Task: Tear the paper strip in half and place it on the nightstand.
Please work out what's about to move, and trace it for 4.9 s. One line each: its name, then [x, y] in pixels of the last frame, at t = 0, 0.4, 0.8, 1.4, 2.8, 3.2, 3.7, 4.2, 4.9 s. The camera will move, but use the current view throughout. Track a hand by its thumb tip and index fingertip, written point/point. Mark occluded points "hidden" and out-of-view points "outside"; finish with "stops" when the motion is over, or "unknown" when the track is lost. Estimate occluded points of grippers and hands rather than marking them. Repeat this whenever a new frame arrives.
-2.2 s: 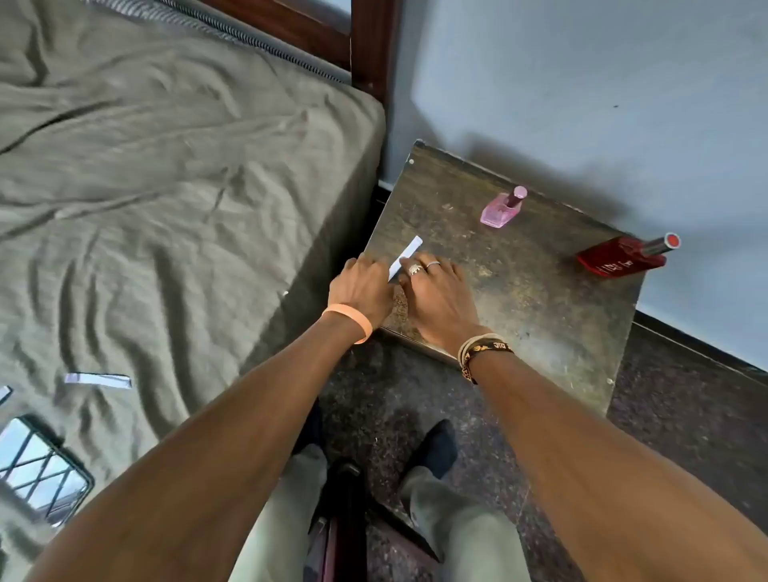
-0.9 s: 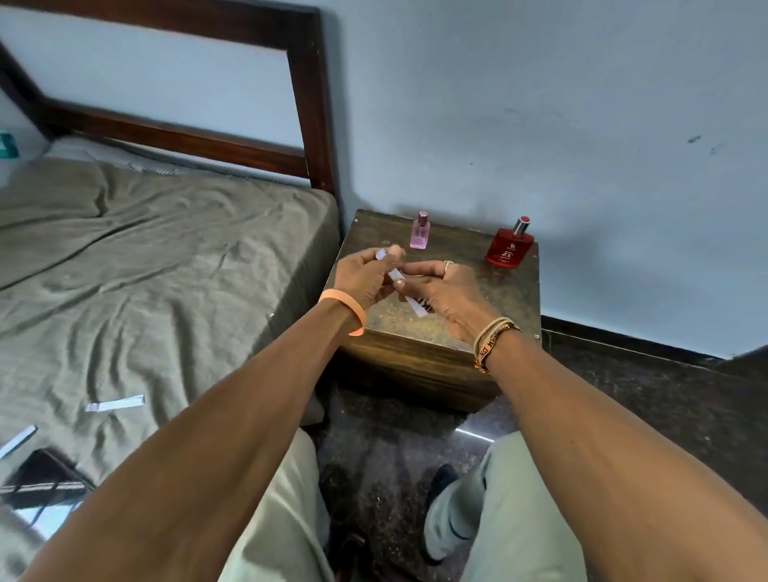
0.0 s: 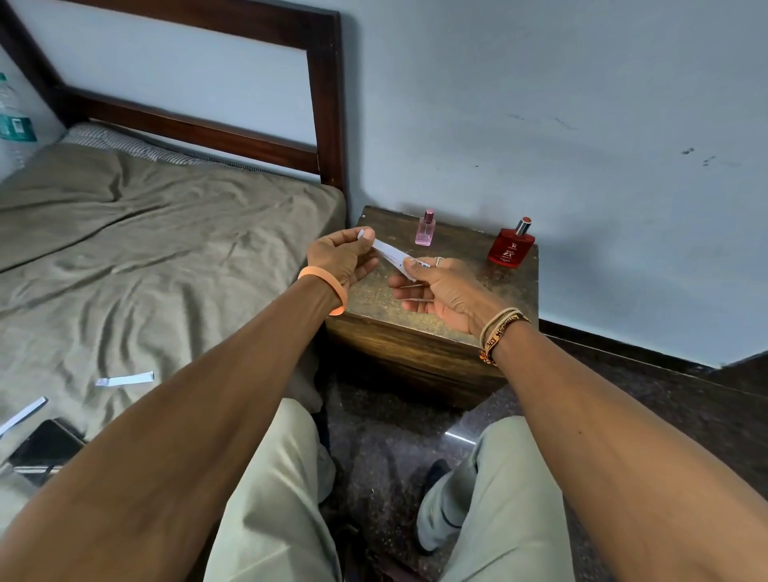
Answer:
white folded paper strip: [391, 254] [390, 250] [384, 264] [384, 264] [377, 276] [357, 290] [379, 295] [385, 302] [378, 309]
white paper strip: hidden hidden hidden hidden hidden [375, 269] [387, 265] [390, 286] [394, 312]
left hand: [374, 236]/[372, 235] [365, 241]/[362, 239] [370, 250]/[363, 238] [371, 244]/[365, 235] [364, 252]/[359, 247] [354, 262]/[352, 257] [365, 268]/[363, 260] [378, 272]/[376, 265] [377, 282]/[377, 281]
right hand: [404, 264]/[396, 270] [415, 257]/[396, 263] [395, 287]/[391, 266] [388, 277]/[392, 277] [388, 289]/[391, 294] [387, 273]/[382, 282] [394, 265]/[382, 274] [374, 280]/[379, 289] [374, 286]/[380, 299]

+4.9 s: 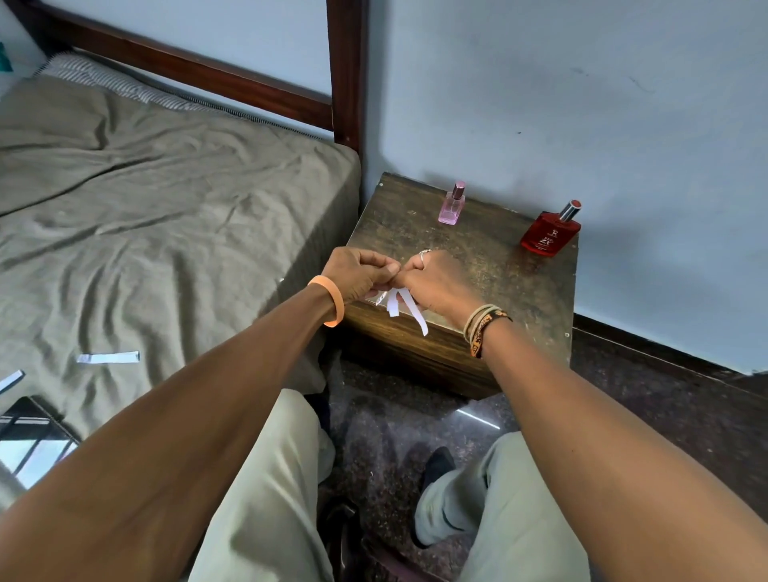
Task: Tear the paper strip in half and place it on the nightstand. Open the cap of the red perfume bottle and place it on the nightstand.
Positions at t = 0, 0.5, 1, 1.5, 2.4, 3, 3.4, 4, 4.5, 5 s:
white folded paper strip: [395, 301] [385, 285] [375, 275] [366, 278] [362, 268] stops
white paper strip: [414, 310] [394, 278] [380, 256] [378, 264] [486, 282] [507, 293] [503, 294] [514, 289] stops
red perfume bottle: [550, 234] [550, 234] [550, 234] [550, 234] [550, 234] [550, 234] [550, 234] [550, 234] [553, 232] [559, 247]
silver perfume cap with red top: [570, 211] [570, 211] [570, 211] [570, 211] [570, 211] [570, 211] [570, 211] [570, 211] [569, 211] [577, 229]
left hand: [396, 271]/[396, 270] [387, 257]/[387, 258] [378, 243]/[380, 242] [375, 242]/[379, 242] [478, 294]/[476, 282] [499, 306]/[494, 295] [495, 308]/[491, 296] [492, 257]/[490, 247] [538, 227]/[544, 206] [538, 244]/[557, 228]
right hand: [393, 275]/[398, 291] [395, 248]/[395, 259] [381, 244]/[379, 252] [379, 239]/[378, 249] [482, 280]/[478, 279] [502, 292]/[501, 289] [496, 299]/[500, 288] [549, 274]/[580, 261] [554, 241]/[567, 216] [558, 254]/[570, 239]

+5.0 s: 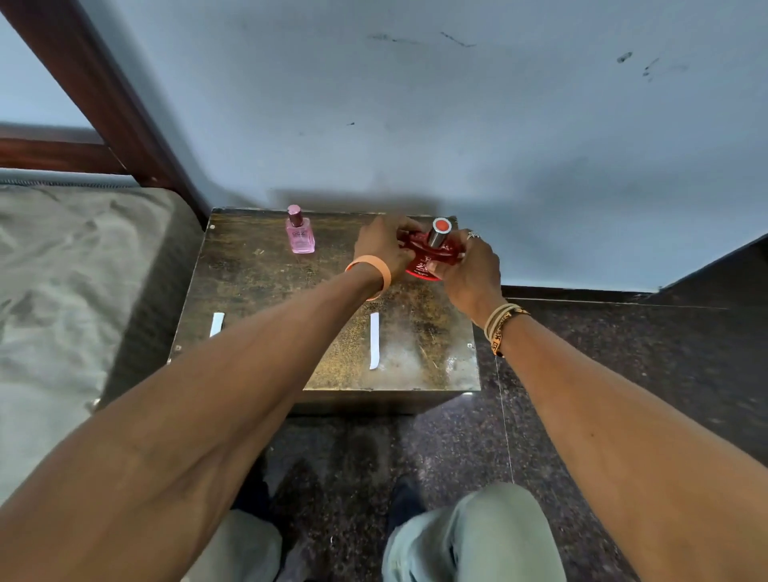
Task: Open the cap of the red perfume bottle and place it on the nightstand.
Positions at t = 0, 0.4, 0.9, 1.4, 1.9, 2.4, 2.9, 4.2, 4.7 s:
red perfume bottle: [431, 254] [459, 327] [449, 343] [451, 345] [454, 346] [448, 352] [452, 344] [452, 346] [449, 351]
silver perfume cap with red top: [439, 232] [475, 303] [460, 324] [465, 325] [464, 327] stops
left hand: [404, 259]/[420, 233] [434, 317]/[460, 294] [426, 334]/[445, 309] [471, 338]/[471, 306] [467, 337]/[479, 309] [463, 332]/[467, 306] [458, 334]/[478, 303] [455, 331]/[476, 302] [455, 334]/[470, 312]
right hand: [430, 265]/[439, 242] [457, 337]/[472, 315] [441, 355]/[462, 338] [442, 350]/[445, 344] [439, 353]/[444, 353] [442, 353]/[449, 349] [440, 355]/[449, 347] stops

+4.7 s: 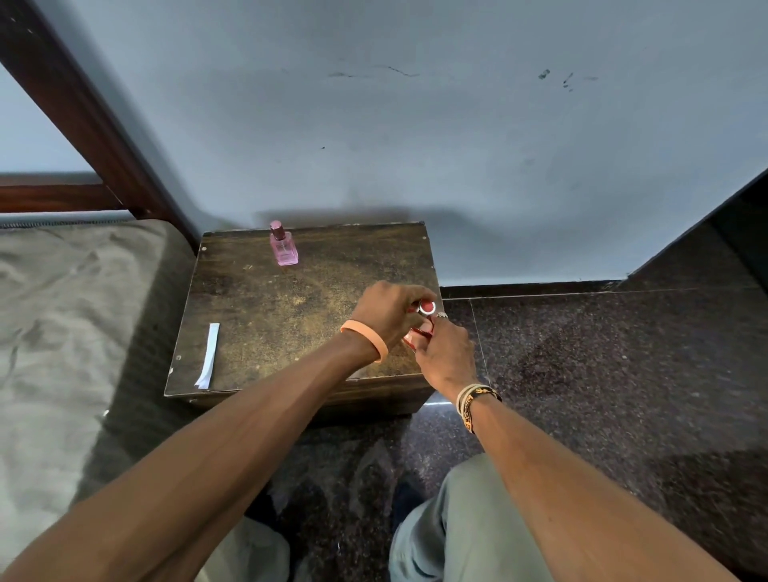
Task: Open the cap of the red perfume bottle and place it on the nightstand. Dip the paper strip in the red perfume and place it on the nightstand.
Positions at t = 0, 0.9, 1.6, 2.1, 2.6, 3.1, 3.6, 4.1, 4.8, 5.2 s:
white paper strip: [355, 317] [355, 317] [355, 317] [355, 317] [355, 317] [355, 317] [350, 316] [346, 315] [331, 324] [299, 312]
silver perfume cap with red top: [426, 308] [411, 291] [397, 283] [355, 263] [229, 279] [228, 293] [230, 299] stops
left hand: [421, 313]/[432, 294] [416, 298]/[415, 282] [406, 294]/[403, 274] [360, 282]/[358, 254] [232, 295]/[236, 272] [234, 309]/[231, 278] [254, 308]/[259, 279] [347, 316]/[348, 315] [340, 308]/[336, 305] [312, 281]/[309, 281]
right hand: [411, 339]/[418, 331] [406, 334]/[422, 325] [399, 329]/[419, 312] [355, 278]/[357, 260] [240, 288]/[236, 275] [242, 308]/[241, 302] [316, 317]/[308, 311] [359, 311]/[366, 294] [338, 314]/[340, 305] [309, 310]/[317, 286]

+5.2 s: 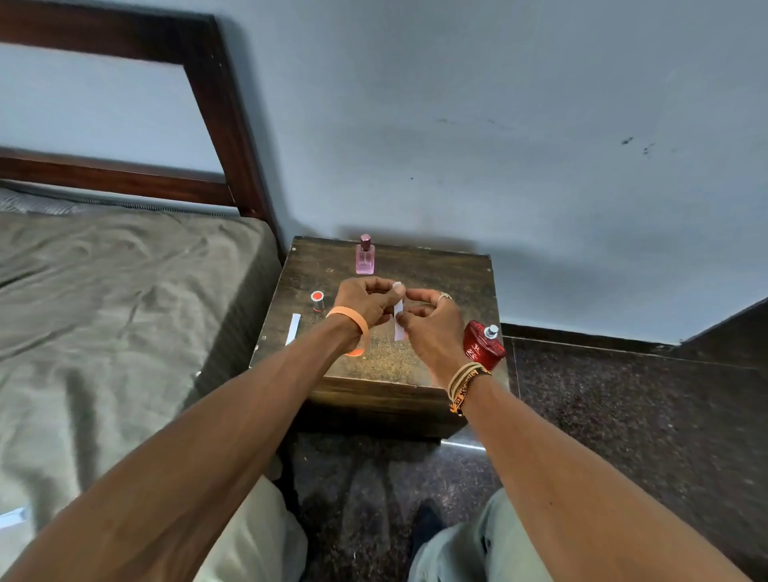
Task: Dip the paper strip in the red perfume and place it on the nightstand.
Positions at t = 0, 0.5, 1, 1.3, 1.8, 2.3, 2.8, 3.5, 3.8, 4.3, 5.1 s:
white paper strip: [398, 312] [440, 316] [458, 353] [441, 339] [423, 311] [403, 271] [419, 274] [402, 268] [401, 276] [391, 281] [394, 295]
red perfume bottle: [482, 346] [482, 346] [482, 347] [462, 333] [460, 299] [467, 313] [470, 320] [438, 310] [436, 308] [421, 316] [446, 314]
left hand: [403, 289]/[400, 289] [444, 290]/[445, 292] [463, 326]/[464, 332] [447, 316]/[454, 317] [434, 286]/[439, 291] [403, 235]/[399, 234] [421, 237]/[424, 232] [399, 230]/[403, 225] [400, 240]/[405, 239] [392, 250]/[394, 247] [393, 263]/[396, 261]
right hand: [398, 314]/[406, 294] [479, 292]/[499, 270] [477, 353]/[488, 327] [462, 322]/[473, 303] [446, 283]/[460, 259] [455, 288]/[478, 207] [447, 315]/[465, 223] [417, 333]/[428, 242] [414, 328]/[430, 245] [404, 334]/[411, 258] [411, 331]/[456, 245]

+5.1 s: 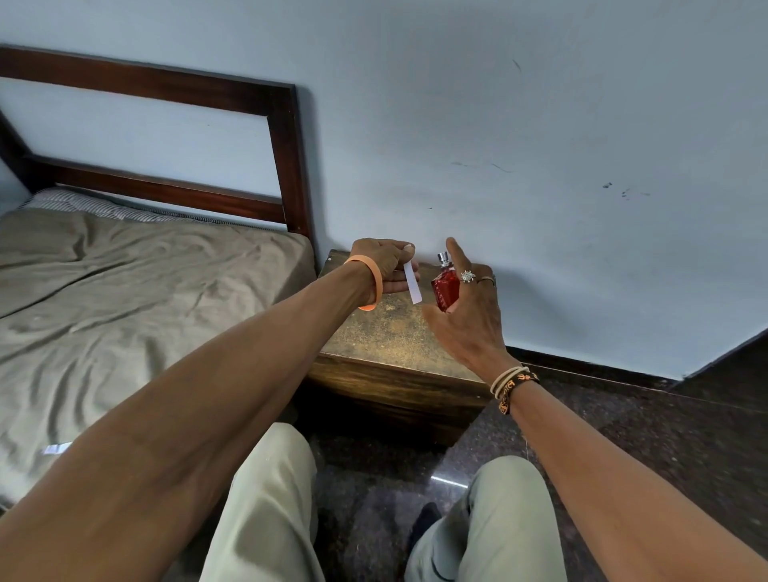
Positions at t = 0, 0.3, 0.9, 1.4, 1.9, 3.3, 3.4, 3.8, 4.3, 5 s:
white paper strip: [412, 280] [416, 276] [412, 278] [424, 319] [454, 333] [331, 308] [328, 308] [336, 310] [398, 290] [468, 324]
red perfume bottle: [448, 289] [432, 298] [432, 294] [451, 310] [473, 329] [470, 342] stops
silver perfume cap with red top: [348, 297] [348, 297] [348, 297] [348, 297] [348, 297] [348, 297] [348, 297] [348, 298] [415, 277] [490, 310]
left hand: [412, 253]/[415, 253] [418, 255]/[420, 253] [414, 253]/[416, 252] [433, 296]/[439, 299] [459, 313]/[463, 312] [327, 290]/[334, 288] [327, 292]/[332, 288] [336, 294]/[341, 291] [399, 270]/[405, 269] [474, 302]/[480, 303]
right hand: [422, 296]/[456, 238] [421, 310]/[431, 265] [419, 307]/[431, 253] [431, 320]/[442, 292] [459, 334]/[468, 319] [363, 301]/[362, 284] [358, 302]/[357, 285] [355, 305]/[346, 292] [410, 284]/[411, 271] [487, 322]/[484, 301]

